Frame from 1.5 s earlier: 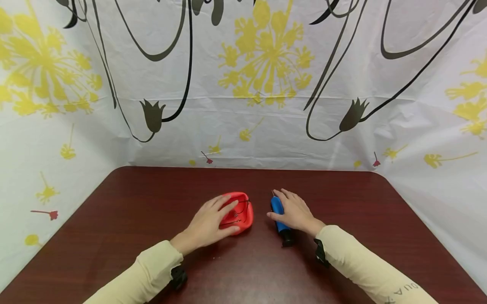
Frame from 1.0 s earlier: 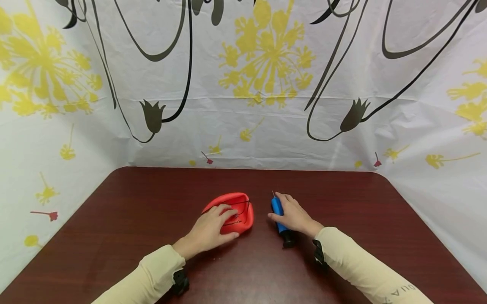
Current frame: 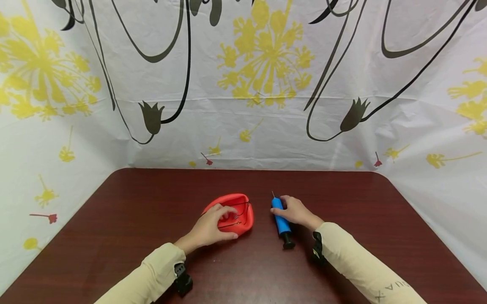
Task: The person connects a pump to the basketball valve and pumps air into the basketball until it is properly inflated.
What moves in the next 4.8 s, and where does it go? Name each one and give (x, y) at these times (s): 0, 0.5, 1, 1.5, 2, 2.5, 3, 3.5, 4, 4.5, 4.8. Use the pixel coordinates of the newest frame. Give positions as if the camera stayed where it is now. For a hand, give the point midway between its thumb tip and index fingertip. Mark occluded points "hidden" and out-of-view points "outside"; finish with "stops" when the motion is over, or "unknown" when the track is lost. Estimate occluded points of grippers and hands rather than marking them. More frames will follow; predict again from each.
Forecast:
blue hand pump: (282, 220) (282, 222) (284, 223) (286, 224) (292, 227) (297, 228) stops
left hand: (242, 225) (244, 226) (245, 225) (244, 227) (242, 230) (240, 219) (235, 217) (234, 216) (236, 220) (230, 214) (233, 214)
right hand: (281, 203) (280, 206) (282, 208) (285, 208) (289, 211) stops

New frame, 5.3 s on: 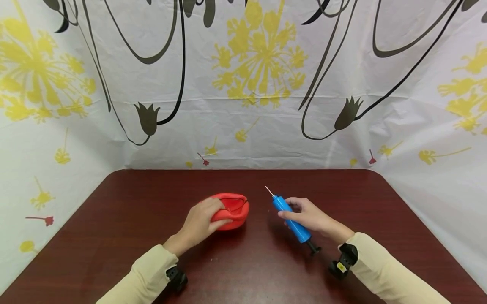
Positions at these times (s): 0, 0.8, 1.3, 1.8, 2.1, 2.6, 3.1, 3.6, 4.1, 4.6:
red rubber basketball: (227, 212) (232, 211) (234, 207) (235, 209) (235, 210) (233, 207) (231, 207) (231, 221) (230, 208) (228, 201)
blue hand pump: (293, 223) (289, 230) (288, 237) (287, 243) (287, 243) (287, 245) (287, 241) (285, 237) (285, 232) (287, 236)
left hand: (232, 218) (235, 223) (237, 220) (239, 222) (239, 223) (239, 222) (240, 223) (243, 229) (245, 224) (245, 216)
right hand: (285, 209) (275, 222) (269, 231) (268, 240) (271, 245) (268, 246) (270, 245) (274, 244) stops

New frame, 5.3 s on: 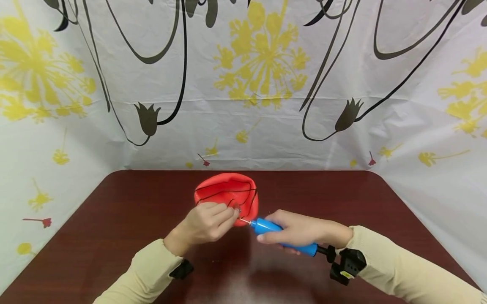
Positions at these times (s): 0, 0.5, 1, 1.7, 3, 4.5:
red rubber basketball: (227, 198) (230, 203) (237, 216) (240, 196) (237, 205) (240, 217)
blue hand pump: (287, 237) (288, 236) (290, 230) (291, 234) (286, 234) (286, 253)
left hand: (243, 214) (245, 213) (243, 215) (245, 212) (246, 217) (250, 231)
right hand: (271, 242) (270, 238) (273, 232) (276, 239) (277, 242) (262, 253)

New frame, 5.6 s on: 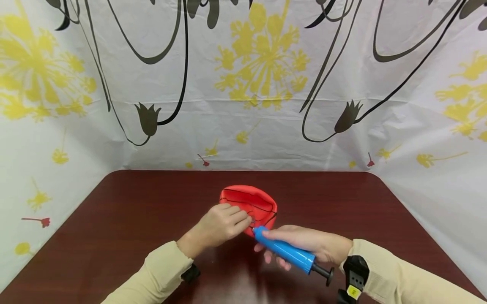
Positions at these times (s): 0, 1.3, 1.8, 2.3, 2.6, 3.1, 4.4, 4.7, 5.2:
red rubber basketball: (249, 210) (239, 208) (230, 204) (238, 211) (239, 222) (220, 206) (214, 203) (213, 204) (206, 205)
blue hand pump: (286, 251) (284, 245) (277, 232) (274, 226) (270, 219) (261, 217) (246, 208) (243, 213) (237, 215)
left hand: (255, 221) (251, 223) (241, 214) (246, 214) (257, 212) (272, 215) (254, 208) (252, 212) (249, 219)
right hand: (266, 244) (277, 246) (287, 239) (288, 239) (282, 231) (271, 226) (278, 223) (279, 230) (275, 234)

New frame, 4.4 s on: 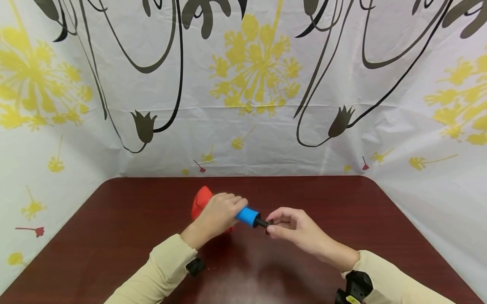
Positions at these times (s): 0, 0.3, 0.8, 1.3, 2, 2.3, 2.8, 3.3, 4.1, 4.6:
red rubber basketball: (208, 208) (208, 209) (200, 210) (182, 205) (187, 196) (187, 197) (198, 204) (195, 210) (191, 215) (193, 226)
blue hand pump: (240, 213) (238, 217) (232, 219) (214, 208) (220, 206) (216, 209) (235, 216) (227, 212) (229, 219) (229, 214)
left hand: (249, 213) (247, 217) (244, 223) (229, 214) (233, 203) (232, 208) (247, 213) (239, 212) (236, 221) (238, 218)
right hand: (272, 227) (273, 234) (269, 238) (294, 240) (294, 253) (290, 256) (277, 242) (293, 240) (273, 229) (280, 216)

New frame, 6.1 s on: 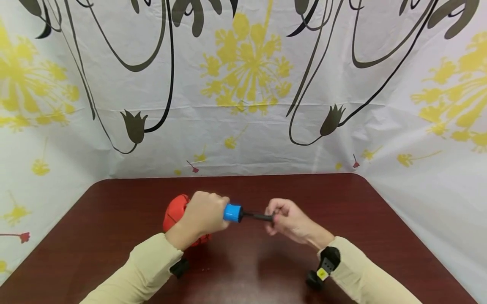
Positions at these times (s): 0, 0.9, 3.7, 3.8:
red rubber basketball: (185, 221) (192, 227) (178, 236) (170, 232)
blue hand pump: (221, 211) (229, 214) (215, 219) (212, 219)
left hand: (229, 215) (235, 218) (224, 223) (223, 223)
right hand: (279, 218) (268, 220) (294, 226) (290, 226)

